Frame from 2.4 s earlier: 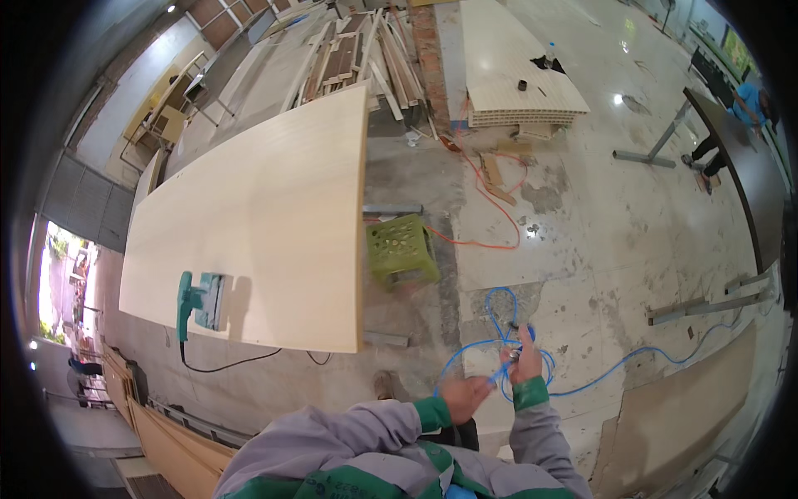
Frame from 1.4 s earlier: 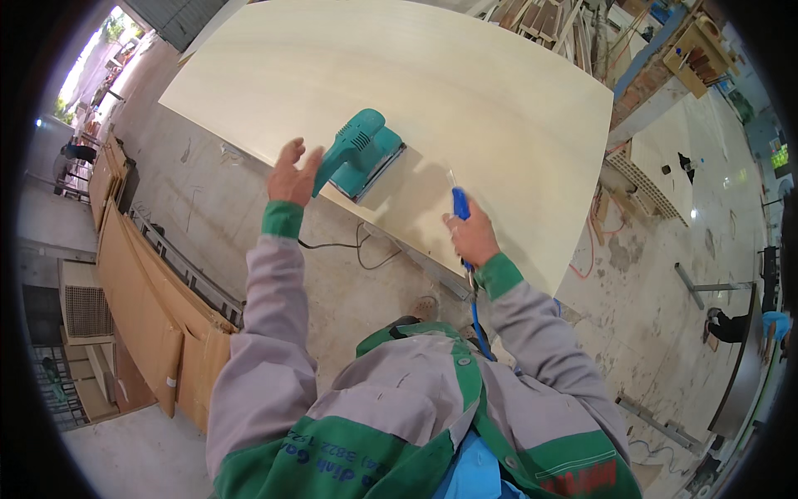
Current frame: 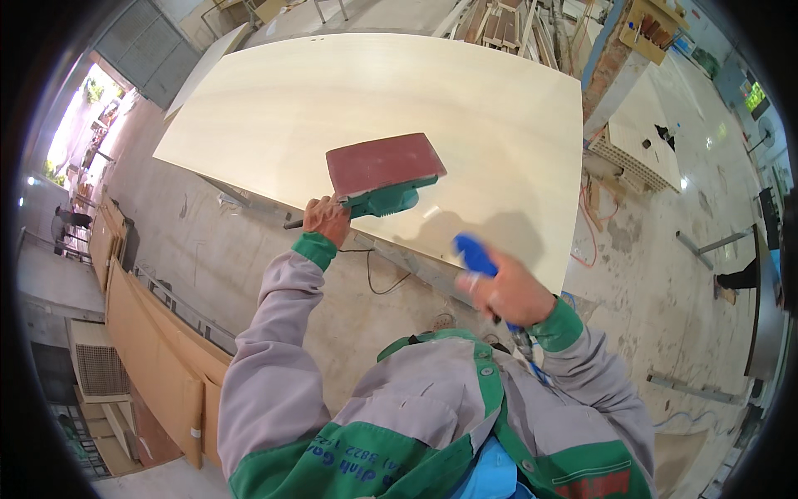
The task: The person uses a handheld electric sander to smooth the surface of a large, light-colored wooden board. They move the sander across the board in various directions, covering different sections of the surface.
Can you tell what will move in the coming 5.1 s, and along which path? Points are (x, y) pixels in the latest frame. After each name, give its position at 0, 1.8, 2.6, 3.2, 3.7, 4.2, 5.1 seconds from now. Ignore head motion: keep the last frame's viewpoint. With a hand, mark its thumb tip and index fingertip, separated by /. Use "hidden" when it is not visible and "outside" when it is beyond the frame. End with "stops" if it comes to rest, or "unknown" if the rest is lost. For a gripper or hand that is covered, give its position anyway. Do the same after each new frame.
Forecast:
teal electric sander: (384, 181) (386, 178) (359, 164) (358, 163) (372, 192) (386, 160) (383, 159)
blue air blow gun with hose: (475, 256) (521, 240) (460, 233) (462, 226) (509, 209) (467, 223) (501, 358)
left hand: (345, 216)/(345, 205) (366, 210)/(353, 211) (342, 210)/(344, 211) (351, 212)/(349, 214) (335, 253)/(330, 233) (371, 191)/(362, 197) (512, 331)/(467, 369)
right hand: (468, 266)/(466, 239) (507, 263)/(505, 237) (456, 254)/(450, 222) (459, 251)/(450, 219) (503, 238)/(492, 223) (461, 254)/(450, 218) (563, 314)/(582, 298)

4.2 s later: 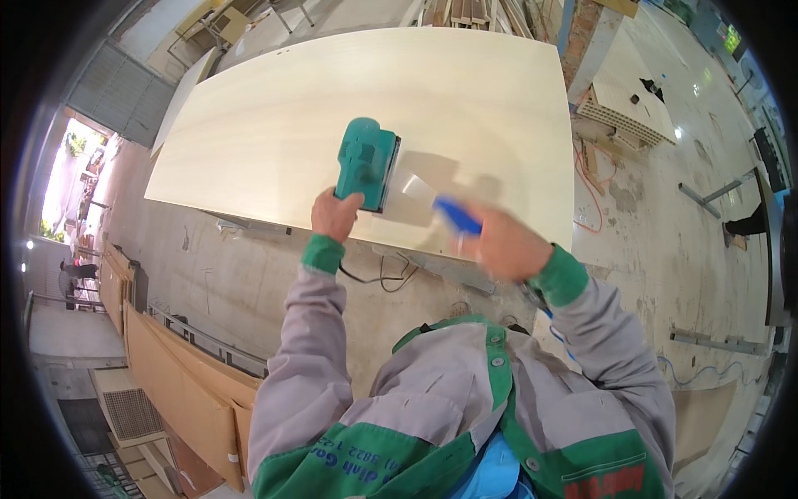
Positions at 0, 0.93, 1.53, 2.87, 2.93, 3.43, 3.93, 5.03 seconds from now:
blue air blow gun with hose: (458, 216) (514, 351) (551, 395) (615, 356) (642, 377) hidden hidden (530, 375)
left hand: (359, 196)/(351, 203) (520, 323)/(481, 366) (554, 398)/(509, 394) (598, 410)/(592, 376) (580, 445)/(580, 409) outside/(606, 498) unknown
right hand: (456, 250)/(440, 213) (575, 289)/(592, 270) (554, 388)/(545, 389) (610, 363)/(623, 352) (635, 365)/(648, 359) unknown

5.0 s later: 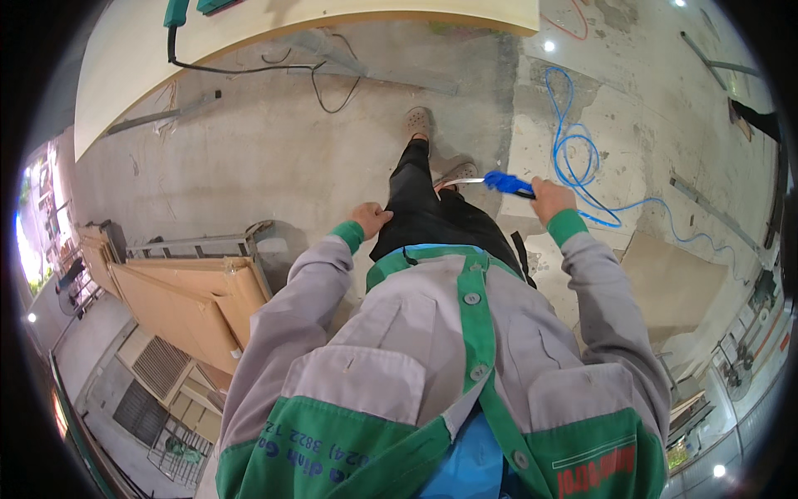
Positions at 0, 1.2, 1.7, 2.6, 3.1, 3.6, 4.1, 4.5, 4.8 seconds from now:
teal electric sander: (199, 6) (199, 6) (199, 6) outside outside outside outside outside (472, 41)
blue air blow gun with hose: (507, 185) (542, 237) (530, 166) hidden hidden hidden (549, 87) stops
left hand: (393, 211)/(375, 219) (442, 202)/(421, 183) (168, 60)/(140, 77) outside outside outside unknown
right hand: (531, 201)/(534, 192) (561, 257)/(565, 248) (561, 206)/(563, 211) outside (511, 31)/(542, 7) outside outside outside (531, 26)/(525, 4)

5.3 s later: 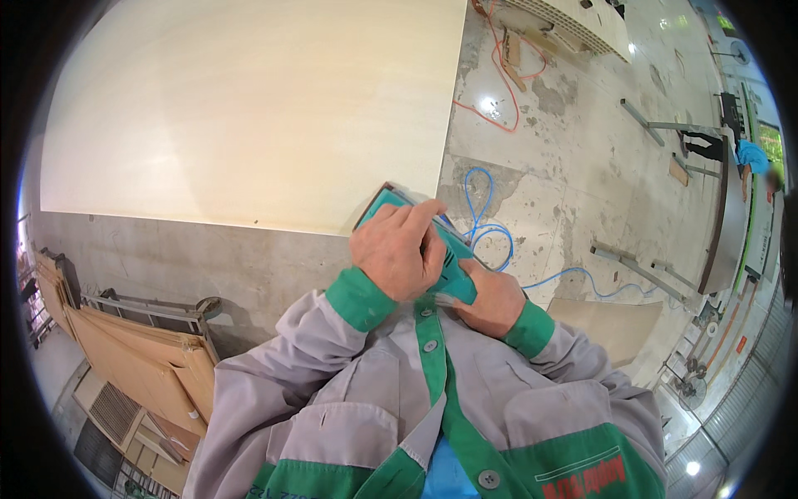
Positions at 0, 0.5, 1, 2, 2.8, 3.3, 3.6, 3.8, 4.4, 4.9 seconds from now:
teal electric sander: (430, 247) (448, 28) (381, 103) outside outside outside outside outside (395, 64) outside
left hand: (428, 222)/(437, 203) outside (404, 26)/(391, 33) outside outside outside outside outside outside outside
right hand: (451, 299)/(460, 262) (477, 41)/(483, 31) (449, 128)/(452, 103) outside outside outside outside outside (469, 47)/(464, 32) outside

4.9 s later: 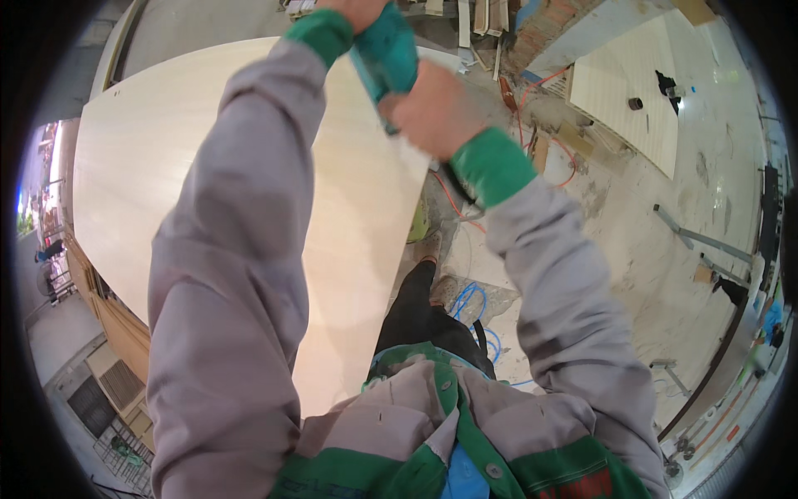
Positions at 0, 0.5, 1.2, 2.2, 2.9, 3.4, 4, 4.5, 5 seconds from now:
teal electric sander: (384, 57) (296, 109) (306, 369) (331, 443) (272, 393) (211, 375) (250, 402) (214, 296) (287, 80)
left hand: outside (280, 36)/(284, 40) (264, 337)/(269, 322) (309, 425)/(317, 413) (240, 358)/(243, 342) (180, 351)/(181, 338) (257, 408)/(263, 400) (138, 237)/(139, 225) (141, 248)/(132, 234)
right hand: (388, 102)/(410, 89) (301, 150)/(321, 134) (327, 407)/(331, 381) (342, 456)/(345, 436) (285, 421)/(286, 400) (228, 404)/(229, 387) (255, 422)/(275, 421) (212, 302)/(224, 291) (257, 50)/(295, 20)

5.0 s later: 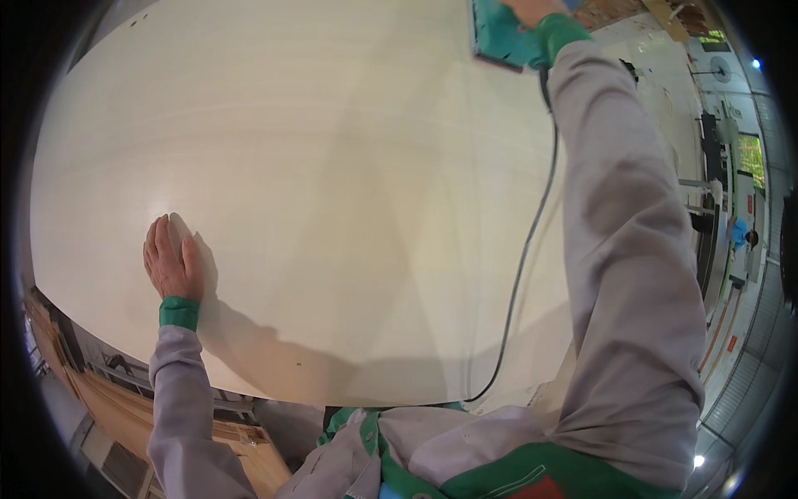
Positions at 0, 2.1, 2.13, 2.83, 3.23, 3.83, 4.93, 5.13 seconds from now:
teal electric sander: (509, 31) (269, 420) (277, 417) (367, 8) outside (282, 220) (370, 15) outside
left hand: (184, 239)/(164, 215) (137, 286)/(118, 269) (137, 287)/(118, 271) (139, 310)/(117, 292) (142, 315)/(120, 297) (140, 287)/(119, 269) (149, 308)/(123, 286) (150, 311)/(124, 289)
right hand: outside (275, 434)/(282, 409) (282, 429)/(294, 405) outside outside (261, 214)/(324, 142) outside outside

